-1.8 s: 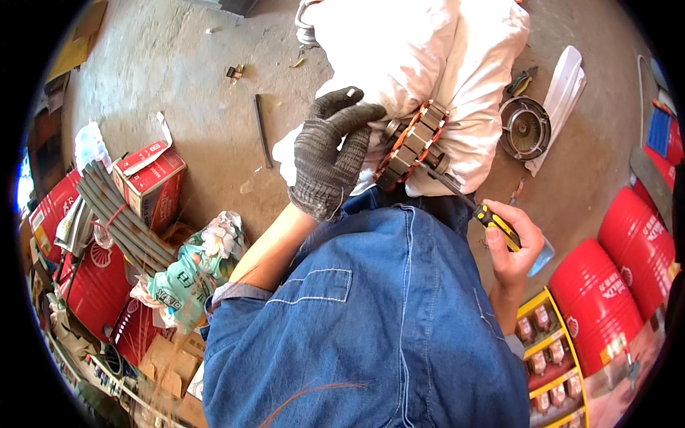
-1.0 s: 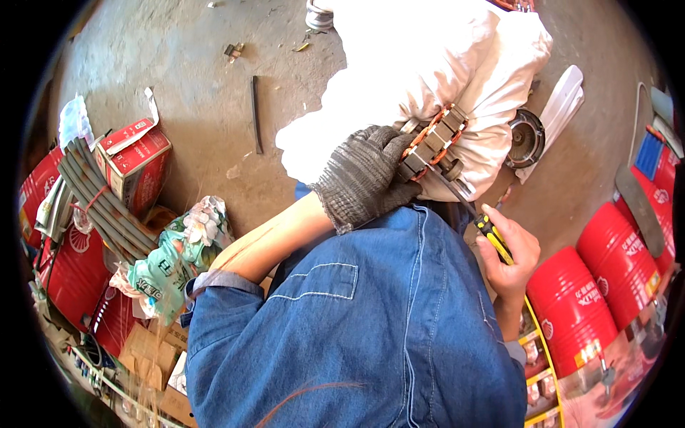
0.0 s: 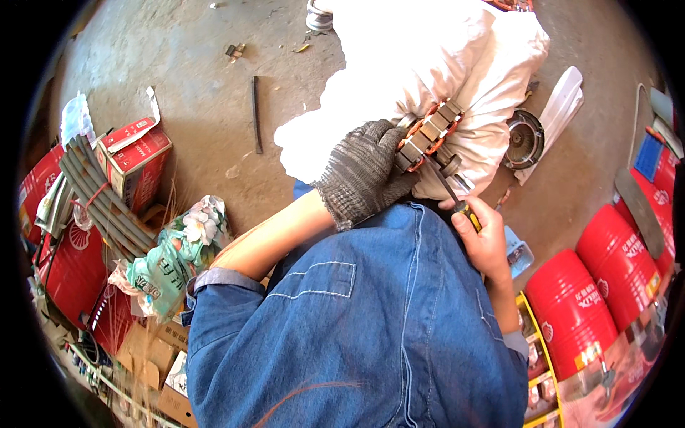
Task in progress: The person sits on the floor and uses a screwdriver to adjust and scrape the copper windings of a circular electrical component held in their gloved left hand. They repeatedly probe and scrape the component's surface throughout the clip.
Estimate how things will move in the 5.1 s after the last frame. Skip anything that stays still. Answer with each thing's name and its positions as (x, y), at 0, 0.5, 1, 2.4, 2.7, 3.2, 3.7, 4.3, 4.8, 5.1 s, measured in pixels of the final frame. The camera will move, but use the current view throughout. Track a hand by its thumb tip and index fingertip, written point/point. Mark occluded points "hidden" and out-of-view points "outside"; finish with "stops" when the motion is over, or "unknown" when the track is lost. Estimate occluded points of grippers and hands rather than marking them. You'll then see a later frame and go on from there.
yellow and black screwdriver: (458, 203) (465, 210) (470, 211) (473, 191) (512, 221) (549, 196) (512, 157) (483, 131) (470, 127) (476, 128)
circular motor stator with copper windings: (427, 136) (431, 142) (437, 138) (438, 144) (442, 145) (442, 115) (448, 127) stops
left hand: (415, 175)/(406, 127) (413, 186)/(410, 126) (435, 181)/(421, 130) (429, 185)/(421, 133) (435, 182)/(430, 129) (454, 151)/(429, 99) (451, 150)/(438, 107) (451, 151)/(440, 106) (449, 150)/(439, 109) (453, 158)/(439, 110)
right hand: (450, 216)/(449, 206) (467, 223)/(467, 199) (472, 222)/(472, 196) (485, 222)/(483, 201) (588, 324)/(584, 230) (615, 337)/(613, 240) unknown

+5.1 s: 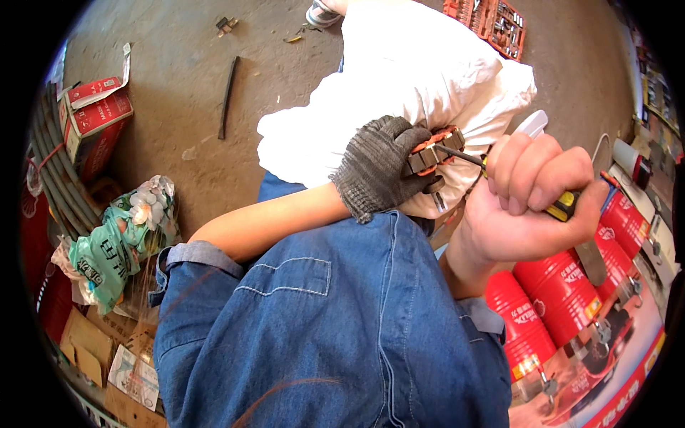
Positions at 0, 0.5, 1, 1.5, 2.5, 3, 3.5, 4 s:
yellow and black screwdriver: (488, 166) (510, 187) (475, 190) (483, 210) (411, 212) (452, 219) (457, 217) (454, 211)
left hand: (432, 179)/(430, 133) (431, 173)/(432, 134) (429, 180)/(427, 136) (422, 171)/(425, 133) (425, 178)/(426, 134) (420, 173)/(426, 132) stops
right hand: (599, 180)/(548, 198) (622, 221)/(563, 240) (537, 180)/(491, 207) (566, 295)/(507, 272) (394, 213)/(409, 198) (443, 224)/(454, 200) (453, 239)/(461, 207) (456, 235)/(456, 201)

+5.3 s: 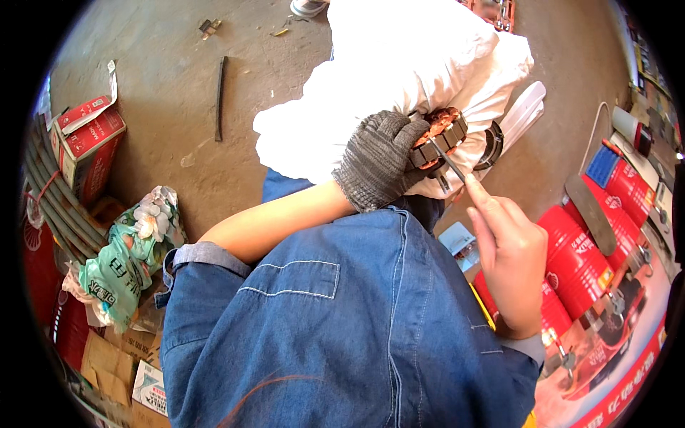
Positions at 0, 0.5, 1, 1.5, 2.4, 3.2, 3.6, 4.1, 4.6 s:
yellow and black screwdriver: (470, 187) (466, 180) (475, 190) (457, 199) (454, 191) (454, 192) (467, 191) (474, 181) (467, 195)
circular motor stator with copper windings: (438, 139) (435, 135) (432, 136) (427, 135) (426, 125) (427, 130) (426, 130) (427, 130) (429, 134)
left hand: (426, 163)/(427, 119) (426, 158)/(425, 115) (425, 160)/(419, 120) (414, 158)/(413, 118) (430, 162)/(409, 118) (427, 164)/(413, 117) (426, 162)/(409, 117) (427, 163)/(411, 118) (428, 162)/(411, 124)
right hand: (478, 214)/(472, 177) (474, 206)/(467, 170) (472, 217)/(480, 190) (453, 212)/(462, 188) (448, 204)/(460, 180) (450, 207)/(460, 184) (462, 206)/(469, 179) (477, 199)/(481, 174) (461, 208)/(469, 184)

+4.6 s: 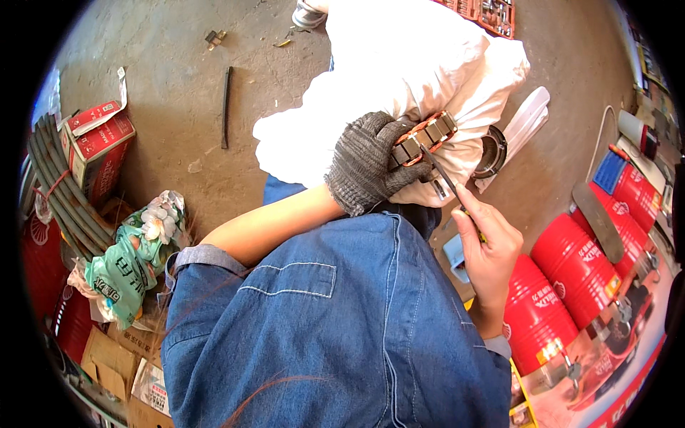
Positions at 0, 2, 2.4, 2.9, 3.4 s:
yellow and black screwdriver: (460, 200) (489, 207) (466, 194) (441, 193) (451, 196)
left hand: (423, 169)/(405, 131) (401, 180)/(402, 128) (394, 177)/(375, 102) (372, 144)/(367, 128) (424, 171)/(412, 116)
right hand: (454, 214)/(461, 189) (468, 210)/(486, 188) (450, 197)/(462, 175) (432, 200)/(446, 178) (437, 203)/(449, 184)

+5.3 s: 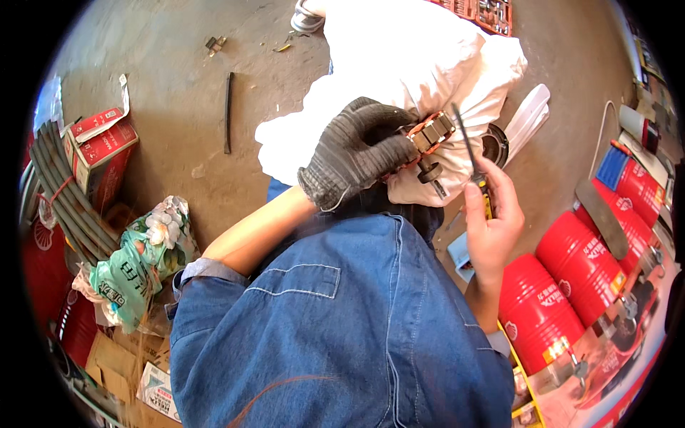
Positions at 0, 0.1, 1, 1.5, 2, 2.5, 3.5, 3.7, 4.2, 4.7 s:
yellow and black screwdriver: (477, 177) (475, 181) (477, 204) (475, 210) (475, 209) (465, 201) (445, 223) (441, 227) (402, 236) (453, 229)
circular motor stator with copper windings: (424, 138) (425, 139) (416, 146) (418, 144) (419, 143) (417, 141) (420, 147) (420, 149) stops
left hand: (413, 156)/(410, 126) (405, 140)/(407, 125) (393, 123)/(397, 113) (396, 137)/(401, 125) (400, 138)/(406, 123) (392, 135)/(402, 128) (402, 178)/(408, 135) (405, 183)/(412, 133) (403, 176)/(415, 121) (410, 188)/(420, 127)
right hand: (469, 181)/(479, 161) (467, 186)/(479, 168) (475, 216)/(487, 200) (471, 221)/(483, 203) (475, 221)/(483, 204) (465, 213)/(469, 198) (455, 230)/(445, 198) (452, 235)/(440, 203) (420, 244)/(408, 211) (454, 242)/(455, 216)

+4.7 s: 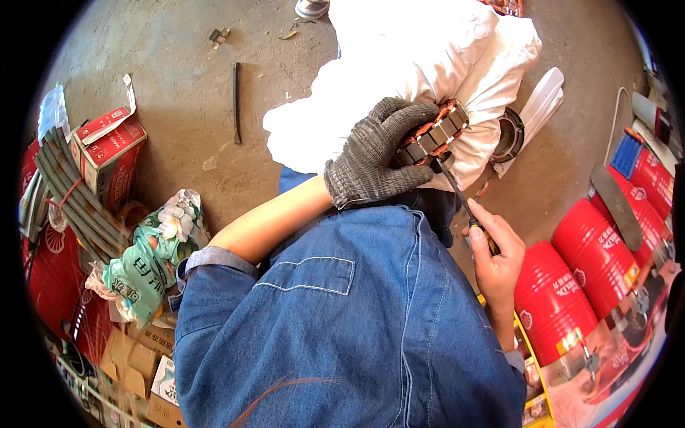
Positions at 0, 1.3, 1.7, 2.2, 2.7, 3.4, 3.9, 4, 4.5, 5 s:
yellow and black screwdriver: (470, 215) (458, 204) (455, 201) (457, 202) (451, 195) (454, 191) (462, 214) (469, 207) (459, 199) (503, 153)
circular motor stator with copper windings: (433, 136) (431, 133) (434, 135) (433, 133) (427, 121) (425, 120) (431, 128) stops
left hand: (425, 173)/(432, 109) (422, 170)/(427, 109) (423, 173)/(428, 113) (425, 172)/(426, 110) (424, 161)/(423, 100) (422, 159)/(420, 99) (423, 169)/(423, 107) (423, 170)/(424, 107) (419, 164)/(427, 112) (425, 170)/(425, 107)
right hand: (472, 229)/(472, 202) (458, 215)/(459, 197) (454, 213)/(458, 198) (458, 216)/(460, 200) (450, 208)/(452, 190) (451, 205)/(454, 180) (459, 222)/(461, 208) (470, 222)/(470, 203) (463, 220)/(462, 195) (511, 178)/(526, 146)

